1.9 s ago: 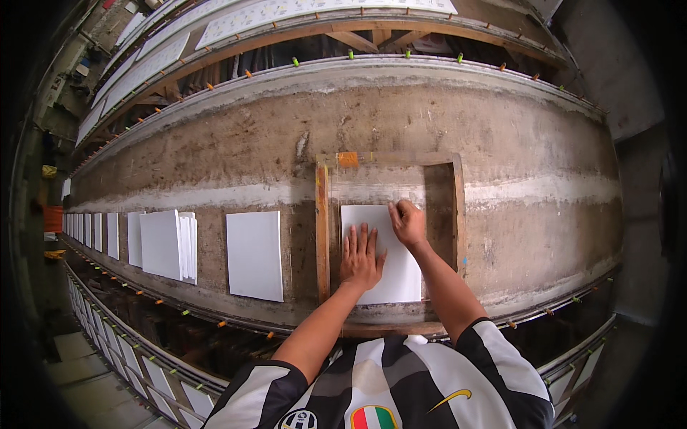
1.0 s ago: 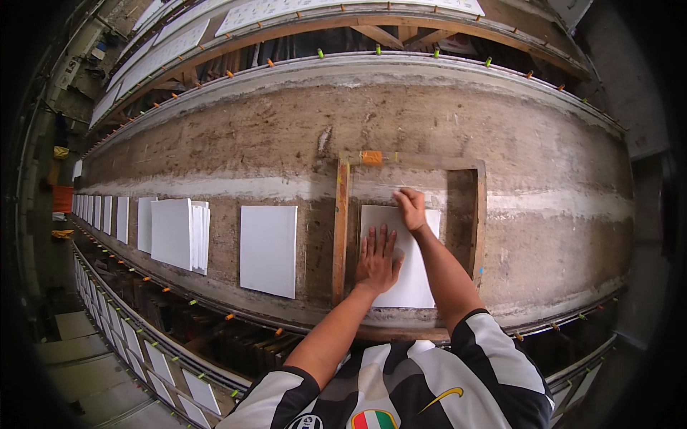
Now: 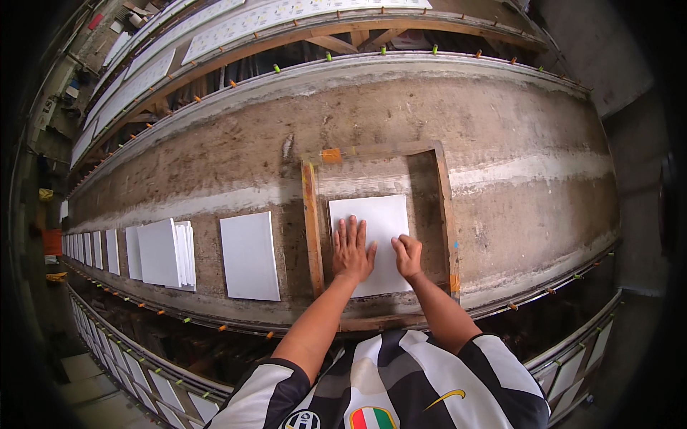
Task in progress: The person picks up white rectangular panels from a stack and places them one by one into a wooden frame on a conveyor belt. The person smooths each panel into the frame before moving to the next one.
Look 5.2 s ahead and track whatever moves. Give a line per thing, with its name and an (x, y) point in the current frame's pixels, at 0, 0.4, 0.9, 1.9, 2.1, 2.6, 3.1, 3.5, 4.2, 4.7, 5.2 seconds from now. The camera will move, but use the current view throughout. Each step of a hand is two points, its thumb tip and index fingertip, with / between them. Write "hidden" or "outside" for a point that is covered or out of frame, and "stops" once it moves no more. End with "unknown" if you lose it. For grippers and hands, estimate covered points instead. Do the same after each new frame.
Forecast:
wooden frame: (379, 234) (379, 234) (379, 234) (380, 242) (378, 246) (415, 219) (482, 211) (491, 222) stops
right hand: (394, 238)/(400, 249) (393, 173)/(399, 185) (382, 216)/(391, 224) (446, 257)/(459, 242) (447, 257)/(460, 244) (490, 227)/(502, 216) (525, 228)/(534, 215) (527, 237)/(537, 225) stops

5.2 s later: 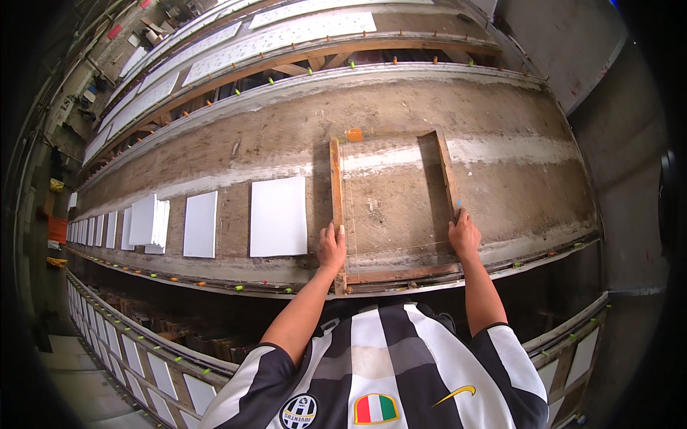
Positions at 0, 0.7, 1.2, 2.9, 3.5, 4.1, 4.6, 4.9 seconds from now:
stack of white panels: (147, 221) (147, 221) (147, 221) (158, 222) (164, 205) (262, 196) (276, 204) (275, 203)
left hand: (342, 229)/(330, 222) (322, 224)/(317, 217) (237, 226)/(239, 224) (146, 236)/(152, 242) (151, 222)/(153, 223) (237, 223)/(237, 222) (253, 230)/(244, 220) (254, 228)/(246, 219)
right hand: (452, 224)/(462, 213) (373, 222)/(384, 196) (256, 240)/(257, 215) (167, 229)/(181, 216) (179, 210)/(192, 194) (292, 205)/(304, 189) (311, 213)/(326, 199) (311, 209)/(327, 193)

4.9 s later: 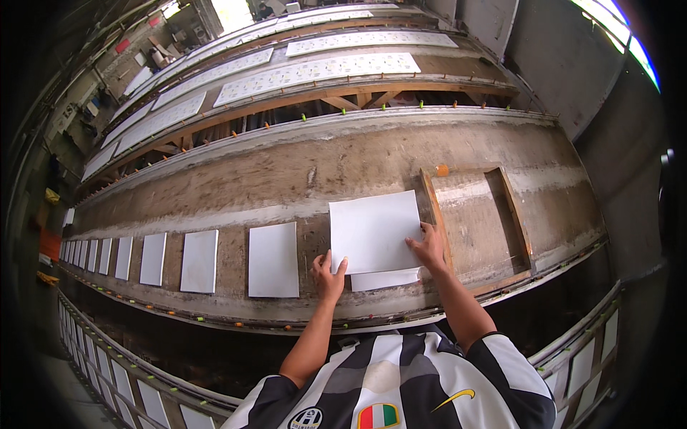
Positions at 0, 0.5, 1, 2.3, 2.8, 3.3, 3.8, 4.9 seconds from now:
stack of white panels: (376, 234) (364, 244) stops
white rectangular panel: (375, 232) (392, 215) (455, 222) (470, 235) stops
left hand: (346, 261)/(331, 252) (354, 256)/(338, 252) (416, 222)/(414, 226) (439, 257)/(422, 238) (440, 259)/(421, 238) (459, 249)/(448, 230) (465, 244)/(456, 228) (465, 245)/(456, 229)
right hand: (409, 239)/(422, 223) (432, 220)/(435, 210) (479, 223)/(503, 189) (479, 230)/(488, 210) (478, 232)/(488, 213) (478, 233)/(488, 215) (474, 237)/(480, 220) (477, 246)/(482, 251)

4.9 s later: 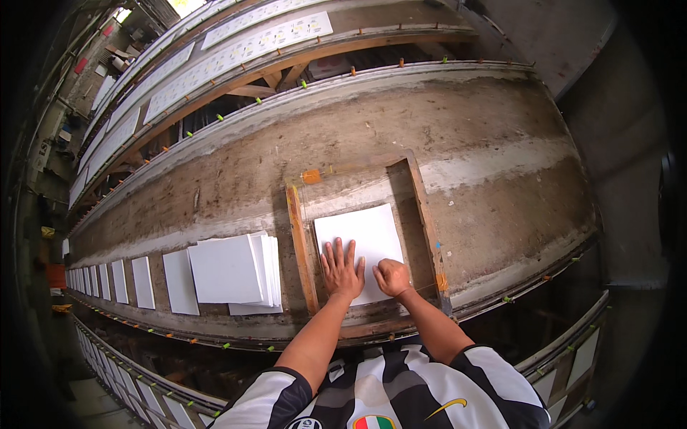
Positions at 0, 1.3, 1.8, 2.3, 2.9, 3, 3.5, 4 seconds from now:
right hand: (372, 267)/(380, 272) (355, 199)/(362, 207) (388, 221)/(396, 232) (379, 255)/(385, 265) (417, 251)/(426, 247) (430, 249)/(443, 237) (428, 261)/(438, 244) (439, 260)/(446, 245)

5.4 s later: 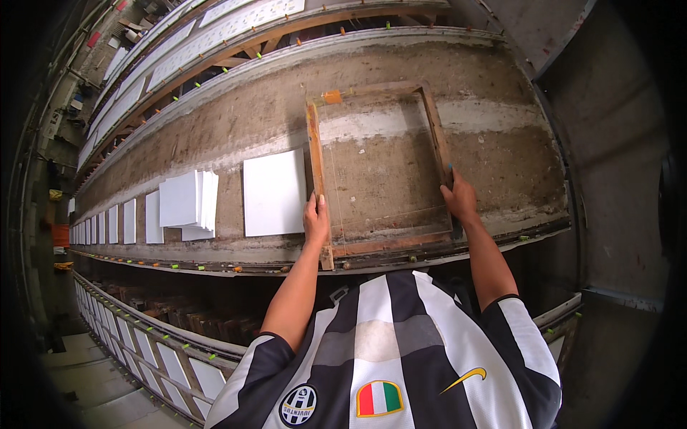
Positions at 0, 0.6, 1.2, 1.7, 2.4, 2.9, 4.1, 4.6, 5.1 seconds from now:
white rectangular panel: (178, 199) (178, 199) (178, 199) (178, 199) (178, 199) (177, 196) (384, 167) (384, 174) (381, 177)
left hand: (322, 196)/(314, 192) (330, 199)/(322, 193) (331, 202)/(321, 195) (291, 199)/(281, 193) (226, 215)/(209, 216) (217, 215)/(203, 213) (345, 186)/(320, 176) (351, 193)/(322, 179) (352, 193)/(324, 179)
right hand: (445, 187)/(456, 168) (451, 191)/(462, 171) (450, 193)/(462, 175) (365, 180)/(374, 159) (206, 192)/(212, 161) (199, 172)/(202, 165) (407, 162)/(419, 144) (406, 171)/(420, 155) (405, 172)/(419, 155)

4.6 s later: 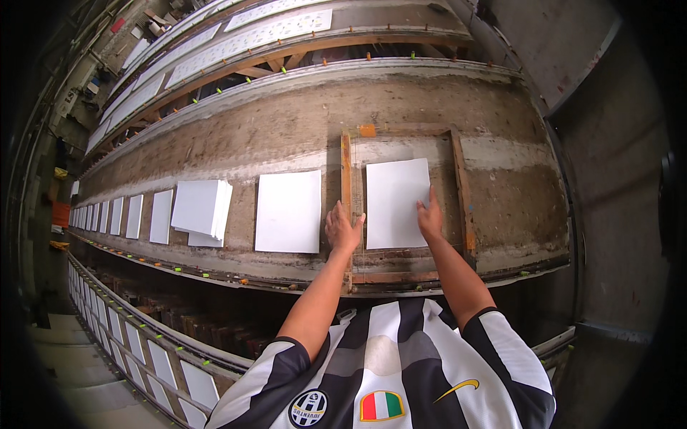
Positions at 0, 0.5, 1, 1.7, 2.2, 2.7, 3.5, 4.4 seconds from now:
left hand: (363, 218)/(337, 201) (364, 219)/(338, 201) (369, 217)/(346, 197) (397, 214)/(388, 194) stops
right hand: (419, 202)/(433, 187) (418, 203)/(432, 187) (416, 205)/(431, 190) (415, 212)/(431, 193) (403, 197)/(417, 178) (400, 197)/(416, 176) (405, 166)/(414, 165) (408, 217)/(413, 228)

